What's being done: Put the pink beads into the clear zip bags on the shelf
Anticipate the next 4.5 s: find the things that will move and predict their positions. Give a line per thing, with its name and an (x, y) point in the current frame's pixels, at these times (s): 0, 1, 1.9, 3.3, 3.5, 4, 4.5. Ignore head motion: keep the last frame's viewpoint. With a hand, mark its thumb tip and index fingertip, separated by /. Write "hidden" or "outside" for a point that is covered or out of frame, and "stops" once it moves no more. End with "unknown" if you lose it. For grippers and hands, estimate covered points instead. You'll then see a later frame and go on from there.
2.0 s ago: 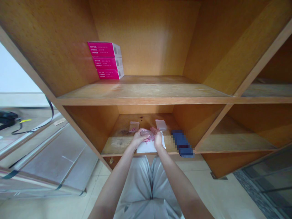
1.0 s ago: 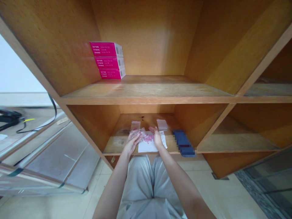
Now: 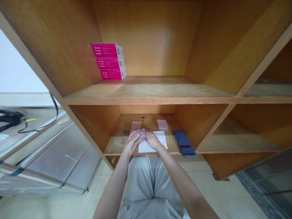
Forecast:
clear zip bag: (139, 134) (138, 135) (147, 138) (146, 145) stops
left hand: (139, 135)/(138, 132) (140, 137)/(139, 132) (143, 139)/(142, 132) (142, 139)/(141, 140) (144, 140)/(143, 141) stops
right hand: (146, 133)/(143, 132) (145, 135)/(147, 135) (155, 134)/(155, 132) (152, 138)/(152, 139) (151, 138)/(151, 140) (150, 140)/(148, 140) (149, 141)/(149, 141)

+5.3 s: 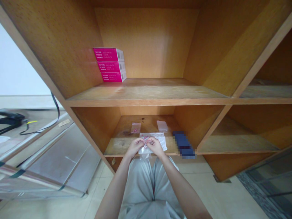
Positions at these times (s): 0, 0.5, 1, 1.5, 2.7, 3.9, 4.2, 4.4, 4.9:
clear zip bag: (145, 148) (145, 147) (145, 145) (147, 143) (145, 138) (145, 136) (150, 128) (159, 121) (162, 125)
left hand: (145, 142)/(146, 144) (144, 141)/(145, 141) (143, 140)/(145, 140) (145, 142)/(146, 143) (143, 138)/(143, 139) stops
right hand: (147, 143)/(146, 143) (148, 140)/(147, 141) (150, 138)/(149, 144) (153, 135)/(151, 138) (150, 139)/(151, 140) (151, 138)/(151, 138) (156, 130)/(155, 131) (163, 122)/(163, 123) (166, 124)/(166, 125)

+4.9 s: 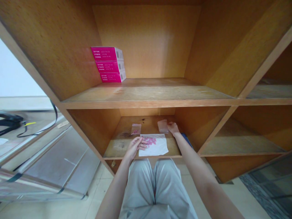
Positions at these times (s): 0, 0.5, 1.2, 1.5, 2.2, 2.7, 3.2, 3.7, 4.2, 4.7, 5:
clear zip bag: (136, 129) (136, 129) (136, 129) (136, 129) (136, 129) (134, 126) (137, 138) stops
left hand: (141, 139)/(143, 139) (141, 139)/(143, 141) (133, 136)/(134, 136) (137, 135)/(136, 131) (137, 133)/(137, 134) (130, 128)/(130, 127) (132, 137)/(132, 136) (133, 137)/(132, 136) (133, 138)/(131, 137) (136, 140)/(133, 137) (136, 142)/(136, 141)
right hand: (168, 125)/(167, 126) (167, 125)/(165, 123) (161, 136)/(158, 134) (160, 137)/(158, 135) (160, 137)/(158, 135) (160, 137)/(158, 135) (160, 137)/(158, 135) (160, 135)/(158, 133) (143, 143)/(142, 145) (143, 140)/(142, 138) (140, 141)/(139, 141)

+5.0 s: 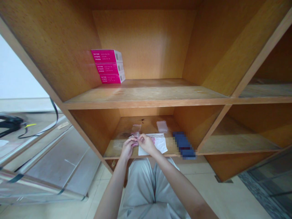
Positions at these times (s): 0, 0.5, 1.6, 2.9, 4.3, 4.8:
right hand: (139, 141)/(138, 140) (140, 141)/(137, 143) (138, 140)/(138, 142) (140, 138)/(141, 138) (145, 136)/(143, 135) (145, 138)/(143, 137)

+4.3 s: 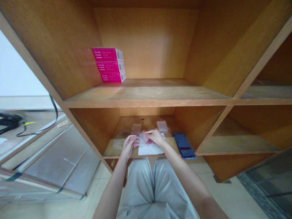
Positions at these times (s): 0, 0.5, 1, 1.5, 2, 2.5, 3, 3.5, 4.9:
clear zip bag: (141, 138) (141, 138) (142, 138) (139, 133) (139, 136) (139, 137) (141, 136) (143, 137) (149, 136)
left hand: (135, 139)/(136, 137) (136, 139)/(136, 136) (136, 139)/(136, 134) (140, 140)/(140, 140) (143, 142)/(141, 130) (143, 139)/(141, 130) (143, 139)/(141, 132) (146, 139)/(144, 133) (154, 140)/(152, 135)
right hand: (146, 136)/(143, 135) (145, 138)/(143, 137) (143, 140)/(146, 143) (139, 135)/(141, 137) (142, 139)/(139, 135) (144, 137)/(144, 140) (159, 128)/(156, 127) (159, 131)/(154, 130) (160, 132)/(153, 131)

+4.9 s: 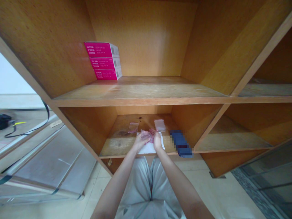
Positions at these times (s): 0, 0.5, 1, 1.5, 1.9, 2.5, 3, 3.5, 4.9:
clear zip bag: (146, 135) (147, 135) (140, 134) (136, 136) (136, 136) (136, 136) (136, 136) (138, 135) (144, 139)
left hand: (151, 139)/(149, 134) (152, 139)/(151, 133) (143, 137)/(142, 132) (139, 139)/(137, 133) (139, 139)/(137, 133) (139, 139)/(138, 133) (139, 140)/(137, 133) (139, 139)/(138, 131) (137, 137)/(140, 134)
right hand: (157, 130)/(150, 129) (157, 131)/(151, 129) (157, 131)/(152, 129) (157, 131)/(153, 128) (153, 131)/(149, 130) (153, 130)/(149, 130) (150, 131)/(149, 133) (144, 136)/(146, 135) (150, 133)/(150, 132)

